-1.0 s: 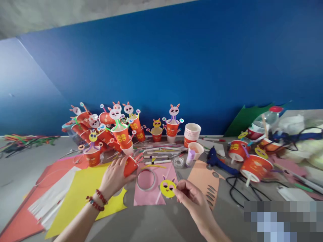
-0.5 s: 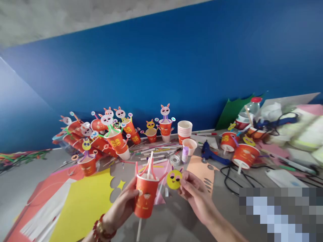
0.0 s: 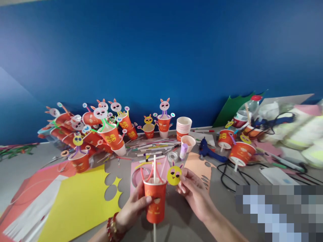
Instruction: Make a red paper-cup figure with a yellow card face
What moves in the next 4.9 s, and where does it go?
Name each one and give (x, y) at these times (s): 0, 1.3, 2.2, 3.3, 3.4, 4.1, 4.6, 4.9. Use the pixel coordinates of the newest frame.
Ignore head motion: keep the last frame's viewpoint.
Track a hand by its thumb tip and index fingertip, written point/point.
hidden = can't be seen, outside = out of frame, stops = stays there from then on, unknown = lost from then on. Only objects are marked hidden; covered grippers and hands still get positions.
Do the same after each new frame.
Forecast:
red paper cup with straws: (155, 200) (164, 217) (147, 230) (153, 231) stops
yellow card bunny face: (175, 175) (172, 177) (166, 177) (156, 177) (155, 178) (154, 179) stops
left hand: (150, 197)/(153, 175) (153, 186)/(155, 184) (156, 187)/(152, 192) unknown
right hand: (181, 176)/(183, 181) (178, 177)/(182, 182) (172, 177)/(174, 178) (159, 175)/(163, 177) (158, 175)/(162, 177) (157, 176)/(163, 180) stops

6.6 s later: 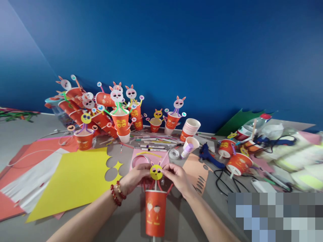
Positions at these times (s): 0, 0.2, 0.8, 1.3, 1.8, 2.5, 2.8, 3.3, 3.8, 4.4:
red paper cup with straws: (156, 213) (156, 213) (156, 213) (156, 211) (162, 192) (161, 182) (164, 179) stops
yellow card bunny face: (156, 172) (156, 172) (156, 171) (156, 169) (166, 171) (166, 152) (166, 151) (165, 152) (166, 154) (167, 148)
left hand: (157, 174)/(158, 173) (159, 175)/(159, 171) (160, 175)/(160, 169) (161, 174)/(160, 168) (163, 174)/(169, 170) (162, 156)/(166, 149) (163, 155)/(166, 150) (164, 154)/(167, 151) (163, 149)/(165, 152) (162, 151)/(163, 152)
right hand: (160, 170)/(164, 174) (160, 169)/(163, 174) (160, 169)/(164, 174) (162, 168)/(162, 172) (172, 175)/(171, 171) (166, 154)/(169, 154) (167, 152)/(170, 154) (166, 155)/(167, 156) (166, 157)/(168, 159) (168, 152)/(167, 150)

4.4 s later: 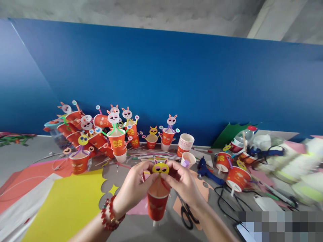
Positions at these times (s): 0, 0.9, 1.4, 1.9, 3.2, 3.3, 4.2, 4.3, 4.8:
left hand: (157, 172)/(157, 173) (156, 171)/(158, 173) (156, 168)/(156, 172) (155, 166)/(156, 171) (157, 166)/(159, 166) (157, 166)/(159, 165) (155, 165)/(156, 168) stops

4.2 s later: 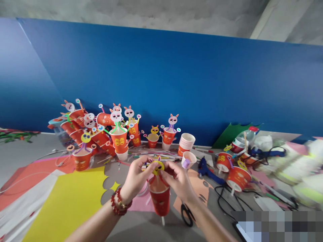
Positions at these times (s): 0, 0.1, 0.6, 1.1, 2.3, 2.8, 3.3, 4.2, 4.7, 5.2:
red paper cup with straws: (160, 198) (160, 200) (160, 200) (161, 201) (165, 196) (164, 196) (167, 189) (160, 173) (157, 171) (157, 173)
yellow card bunny face: (158, 168) (158, 169) (158, 169) (158, 168) (162, 162) (162, 161) (167, 157) (162, 148) (156, 143) (156, 142)
left hand: (157, 162)/(157, 165) (157, 162)/(157, 165) (157, 162)/(157, 164) (158, 162)/(158, 160) (160, 166)/(160, 167) (160, 163)/(160, 167) (162, 170)/(162, 154) (161, 169)/(158, 152) (155, 161)/(155, 151) (152, 158)/(156, 152)
right hand: (160, 170)/(161, 174) (160, 170)/(161, 174) (160, 170)/(160, 173) (161, 168)/(162, 172) (164, 167)/(164, 166) (164, 166)/(162, 163) (169, 161)/(168, 159) (181, 150)/(171, 153) (173, 156)/(170, 158) (170, 161)/(170, 162)

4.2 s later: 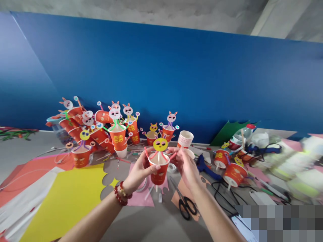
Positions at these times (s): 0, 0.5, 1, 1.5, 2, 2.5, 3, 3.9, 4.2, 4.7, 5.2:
red paper cup with straws: (158, 169) (156, 167) (156, 169) (156, 171) (137, 154) (113, 145) (114, 153) (123, 195) (124, 192) (124, 191) (121, 185)
yellow card bunny face: (160, 145) (154, 140) (154, 139) (157, 140) (141, 125) (115, 110) (123, 115) (137, 166) (135, 164) (135, 165) (133, 160)
large roll of white tape: (140, 184) (140, 184) (140, 184) (140, 184) (140, 184) (137, 178) (126, 178) (109, 177) stops
left hand: (159, 165)/(157, 149) (153, 158)/(153, 148) (151, 155)/(155, 149) (154, 159)/(158, 153) (139, 147)/(134, 134) (111, 140)/(106, 124) (114, 147)/(111, 125) (127, 184)/(121, 167) (126, 184)/(118, 164) (126, 183)/(118, 165) (124, 181)/(116, 162)
right hand: (179, 147)/(170, 150) (171, 153)/(168, 155) (168, 157)/(168, 159) (167, 162)/(168, 163) (158, 172)/(155, 175) (143, 191)/(139, 193) (114, 186)/(112, 188) (154, 201)/(150, 201) (155, 199)/(152, 201) (157, 198)/(153, 200) (169, 184)/(166, 178)

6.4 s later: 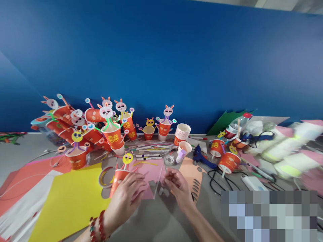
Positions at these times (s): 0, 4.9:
left hand: (143, 190)/(149, 186) (130, 190)/(131, 173)

